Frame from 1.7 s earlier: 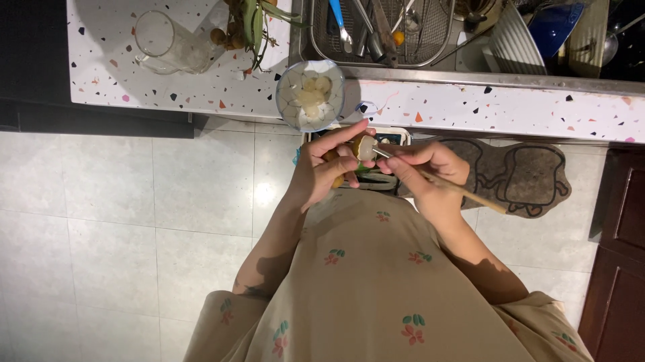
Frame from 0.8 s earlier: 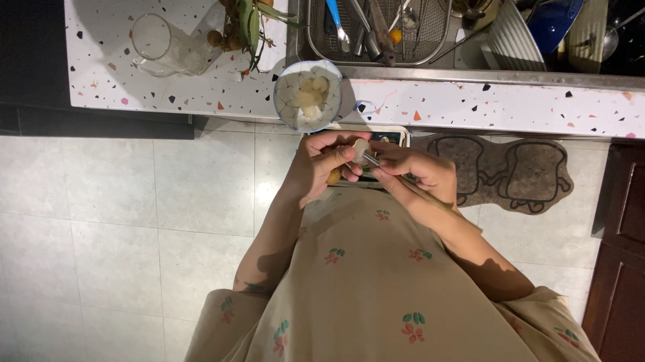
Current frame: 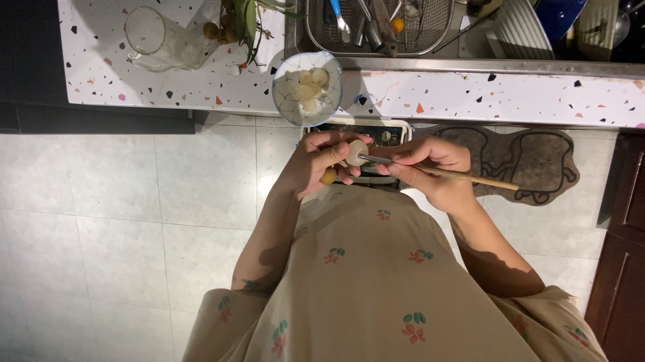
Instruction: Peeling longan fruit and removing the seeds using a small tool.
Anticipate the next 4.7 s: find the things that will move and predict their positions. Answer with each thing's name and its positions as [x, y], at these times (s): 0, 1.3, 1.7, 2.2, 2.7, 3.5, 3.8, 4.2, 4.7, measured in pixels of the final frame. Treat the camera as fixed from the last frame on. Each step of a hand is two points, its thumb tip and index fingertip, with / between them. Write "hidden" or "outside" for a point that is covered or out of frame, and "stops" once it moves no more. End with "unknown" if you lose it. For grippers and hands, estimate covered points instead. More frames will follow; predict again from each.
wooden-handled metal pitting tool: [439, 172] [422, 173] [393, 168] [393, 175] [393, 178] [403, 172] [400, 172] [413, 164] [392, 126]
peeled longan fruit: [356, 153] [351, 152] [359, 145] [352, 150] [350, 154] [360, 140] [358, 143] [356, 143] [345, 112]
brown longan fruit: [328, 176] [321, 176] [325, 171] [331, 164] [328, 160] [336, 163] [339, 165] [322, 155] [328, 156]
left hand: [348, 145]/[364, 141] [344, 149]/[353, 134] [352, 150]/[357, 136] [352, 158]/[351, 143] [350, 157]/[350, 148] [356, 149]/[357, 132] [356, 150]/[355, 136] [342, 147]/[345, 136] [319, 141]/[318, 134]
right hand: [394, 167]/[403, 165] [382, 163]/[378, 157] [355, 165]/[364, 135] [355, 162]/[359, 142] [356, 166]/[358, 147] [365, 154]/[374, 135] [364, 155]/[373, 137] [369, 154]/[370, 135] [356, 123]/[356, 104]

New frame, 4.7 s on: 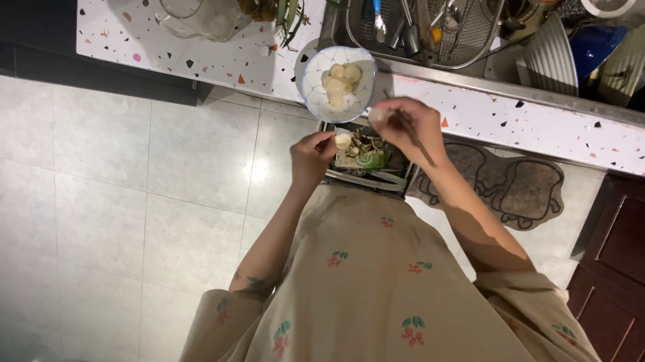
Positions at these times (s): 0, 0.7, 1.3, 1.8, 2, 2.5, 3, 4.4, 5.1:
wooden-handled metal pitting tool: [411, 134] [472, 165] [445, 207] [471, 188] [472, 189] [480, 232] [462, 242] [478, 197] [472, 175]
peeled longan fruit: [378, 117] [361, 90] stops
brown longan fruit: hidden [367, 146] [393, 169] [407, 164] [406, 166] [394, 168] [390, 176] [390, 166] [390, 156]
brown longan fruit: [345, 157] [355, 162] [360, 168] [365, 174] [367, 177] [359, 179] [357, 183] hidden hidden
left hand: [334, 140]/[333, 133] [360, 136]/[371, 134] [395, 173]/[401, 122] [401, 176]/[409, 145] [402, 180]/[402, 152] [392, 184]/[396, 150] [392, 191]/[391, 161] [387, 174]/[397, 152] [388, 161]/[397, 144]
right hand: [376, 126]/[378, 108] [449, 131]/[447, 121] [391, 181]/[397, 155] [425, 161]/[413, 152] [431, 157]/[417, 146] [432, 190]/[447, 190] [414, 195]/[433, 203] [416, 180]/[430, 181] [416, 162]/[429, 166]

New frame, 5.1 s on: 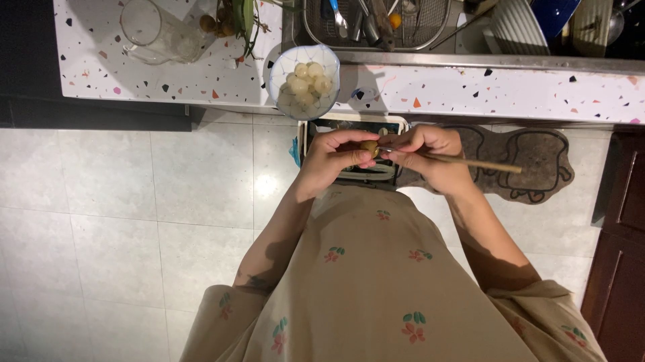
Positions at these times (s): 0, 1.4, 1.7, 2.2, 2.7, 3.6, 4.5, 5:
wooden-handled metal pitting tool: [450, 160] [456, 143] [433, 165] [420, 176] [431, 175] [418, 186] [433, 184] [437, 190]
brown longan fruit: [369, 149] [361, 126] [369, 135] [363, 137] [366, 152] [367, 155] [365, 141] [371, 144]
left hand: [368, 154]/[375, 136] [359, 134]/[366, 114] [367, 145]/[373, 123] [351, 136]/[365, 115] [359, 145]/[364, 142] [362, 159]/[368, 148] [358, 152]/[357, 132] [366, 157]/[362, 138]
right hand: [395, 153]/[408, 155] [404, 132]/[404, 132] [383, 139]/[386, 131] [379, 159]/[380, 144] [374, 157]/[375, 138] [381, 150]/[381, 148] [380, 145]/[377, 134] [385, 148]/[383, 140]

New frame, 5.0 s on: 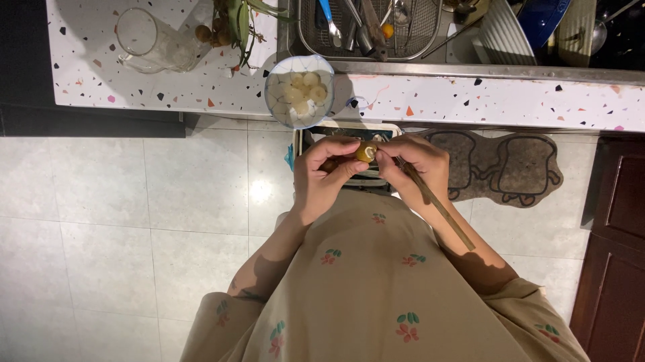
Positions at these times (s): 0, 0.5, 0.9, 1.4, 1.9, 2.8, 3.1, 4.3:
wooden-handled metal pitting tool: [431, 197] [428, 188] [432, 191] [423, 210] [434, 197] [433, 192] [428, 201] [438, 201]
left hand: [361, 165]/[357, 147] [360, 163]/[361, 145] [354, 160]/[362, 146] [357, 161]/[367, 149] [367, 164]/[364, 144] [360, 157]/[369, 139] [355, 155]/[363, 139] [360, 163]/[368, 145]
right hand: [379, 156]/[377, 148] [385, 160]/[387, 158] [376, 166]/[374, 150] [381, 157]/[383, 155] [385, 157]/[383, 154] [381, 155]/[377, 146] [380, 152]/[377, 153] [391, 154]/[394, 152]

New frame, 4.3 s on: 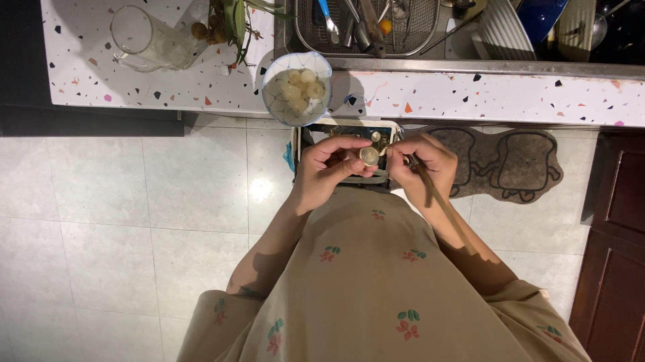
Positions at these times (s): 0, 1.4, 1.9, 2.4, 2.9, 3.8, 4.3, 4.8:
wooden-handled metal pitting tool: [438, 199] [422, 206] [433, 200] [440, 199] [431, 199] [407, 184] [446, 209] [442, 217]
brown longan fruit: [369, 156] [368, 151] [365, 152] [369, 158] [366, 154] [353, 154] [351, 154] [360, 166]
left hand: [360, 162]/[368, 144] [366, 162]/[361, 139] [360, 160]/[362, 139] [359, 160]/[370, 146] [366, 165]/[361, 141] [343, 161]/[353, 138] [343, 162]/[349, 136] [353, 177]/[356, 151]
right hand: [391, 153]/[394, 151] [383, 155]/[380, 147] [380, 155]/[376, 150] [386, 160]/[384, 156] [383, 154]/[380, 153] [377, 159]/[383, 146] [399, 169]/[401, 153] [393, 178]/[413, 186]

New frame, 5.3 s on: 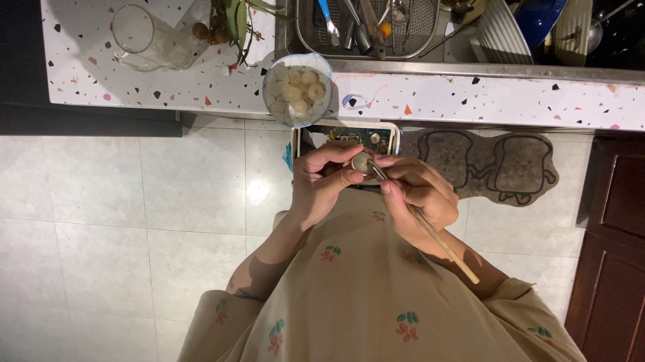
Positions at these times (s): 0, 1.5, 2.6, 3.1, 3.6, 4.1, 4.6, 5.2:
wooden-handled metal pitting tool: [423, 221] [428, 190] [429, 186] [432, 196] [424, 196] [424, 189] [421, 193] [420, 187]
brown longan fruit: [362, 163] [363, 146] [362, 152] [355, 148] [356, 151] [363, 151] [362, 148] [356, 147]
left hand: [358, 175]/[357, 152] [367, 162]/[364, 124] [357, 154]/[367, 138] [344, 145]/[355, 133] [347, 150]/[357, 137] [356, 156]/[358, 140] [356, 152]/[358, 136] [344, 142]/[359, 131]
right hand: [382, 177]/[403, 194] [380, 165]/[393, 165] [379, 166]/[392, 164] [386, 166]/[401, 170] [376, 169]/[391, 173] [381, 159]/[395, 166] stops

